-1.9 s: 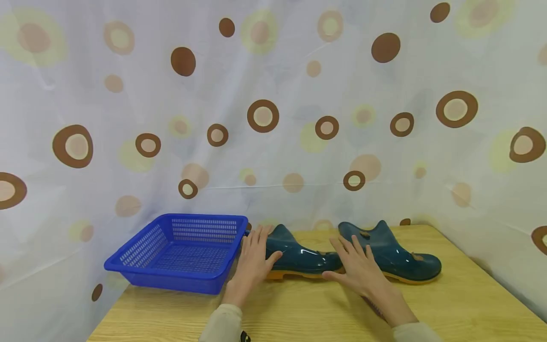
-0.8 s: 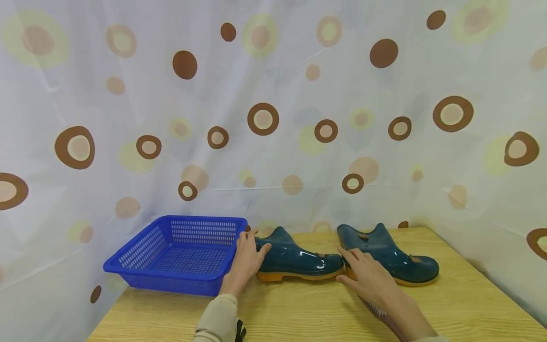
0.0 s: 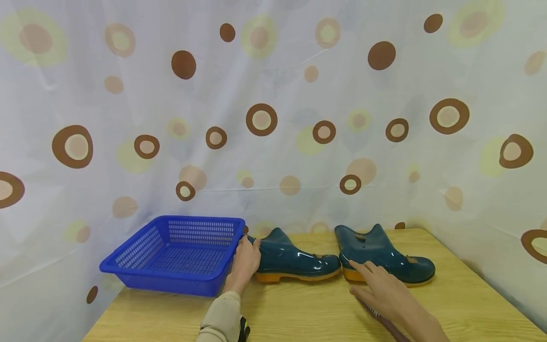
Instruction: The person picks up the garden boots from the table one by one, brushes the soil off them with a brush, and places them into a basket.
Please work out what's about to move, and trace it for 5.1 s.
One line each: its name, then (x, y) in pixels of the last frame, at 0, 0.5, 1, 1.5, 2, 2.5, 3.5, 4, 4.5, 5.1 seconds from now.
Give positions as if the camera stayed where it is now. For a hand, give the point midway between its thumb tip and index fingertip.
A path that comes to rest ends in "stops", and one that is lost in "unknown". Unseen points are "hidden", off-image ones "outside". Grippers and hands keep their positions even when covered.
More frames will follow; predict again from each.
teal rubber boot: (289, 259) (287, 258) (286, 256) (285, 254) (284, 250) stops
right hand: (350, 272) (357, 277) (360, 279) (366, 282) (371, 291) (379, 304) (390, 312) stops

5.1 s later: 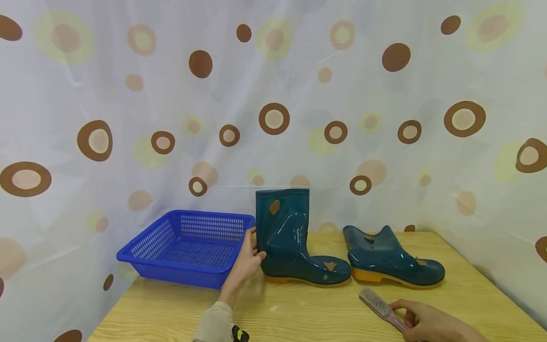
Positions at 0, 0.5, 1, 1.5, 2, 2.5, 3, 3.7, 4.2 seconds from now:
pink scrubbing brush: (385, 312) (387, 306) (386, 289) (382, 285) (378, 272) (375, 267) (366, 263) (350, 251) (337, 243)
right hand: (396, 315) (396, 310) (396, 291) (391, 282) (389, 276) (384, 272) (375, 265) (360, 256) (348, 249)

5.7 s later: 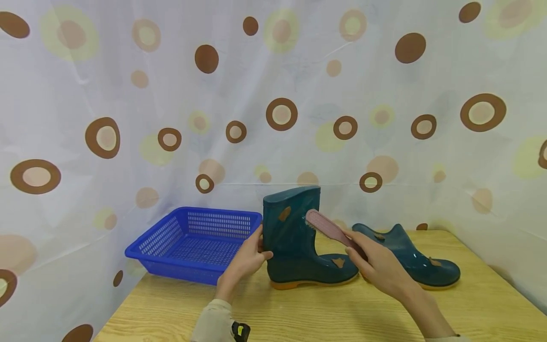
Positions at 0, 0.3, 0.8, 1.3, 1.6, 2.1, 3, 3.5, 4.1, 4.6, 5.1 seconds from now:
pink scrubbing brush: (333, 231) (329, 229) (322, 224) (316, 224) (316, 224) (310, 228) (311, 235) (312, 225) (308, 230) (312, 233) (309, 228)
left hand: (278, 232) (278, 233) (280, 235) (281, 240) (281, 240) (281, 240) (280, 239) (281, 240) (280, 239) (281, 241) (281, 245)
right hand: (346, 237) (343, 234) (336, 230) (330, 231) (329, 231) (325, 234) (326, 239) (327, 232) (324, 235) (326, 237) (328, 235)

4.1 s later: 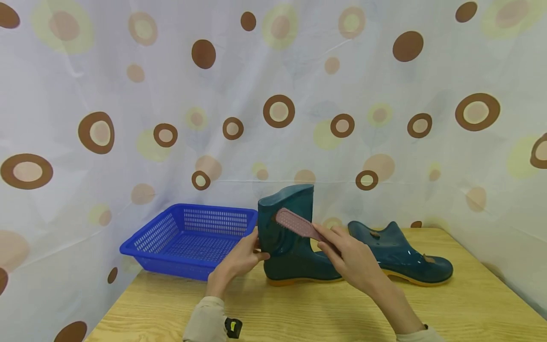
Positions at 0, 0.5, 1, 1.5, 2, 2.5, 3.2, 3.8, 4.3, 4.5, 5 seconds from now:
left hand: (277, 237) (277, 238) (278, 242) (278, 243) (278, 243) (278, 241) (276, 234) (263, 216) stops

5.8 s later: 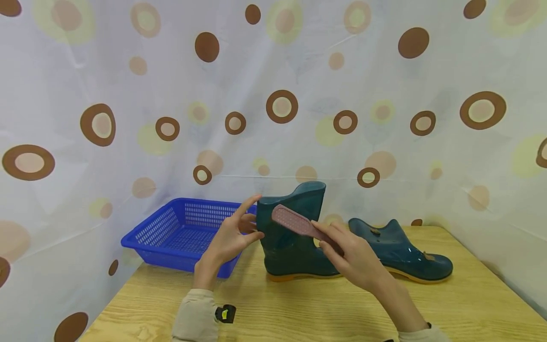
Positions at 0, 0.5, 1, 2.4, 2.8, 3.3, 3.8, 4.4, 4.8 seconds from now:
pink scrubbing brush: (303, 225) (303, 231) (308, 233) (304, 235) (305, 232) (301, 229) (300, 236) (303, 239) (299, 235)

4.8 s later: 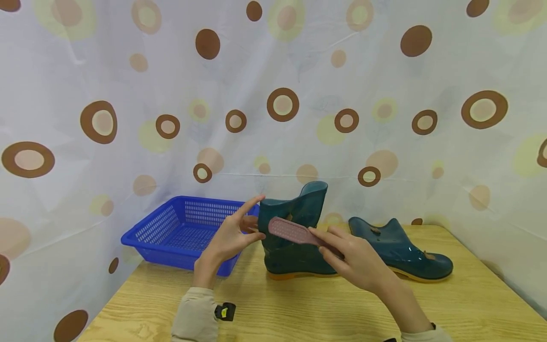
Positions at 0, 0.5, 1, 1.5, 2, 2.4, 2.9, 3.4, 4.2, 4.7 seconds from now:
pink scrubbing brush: (300, 234) (303, 238) (306, 240) (313, 225) (315, 234) (318, 226) (321, 239) (325, 235) (333, 251) (340, 241)
right hand: (321, 237) (323, 240) (326, 240) (332, 230) (332, 237) (337, 230) (333, 240) (342, 237) (345, 248) (352, 241)

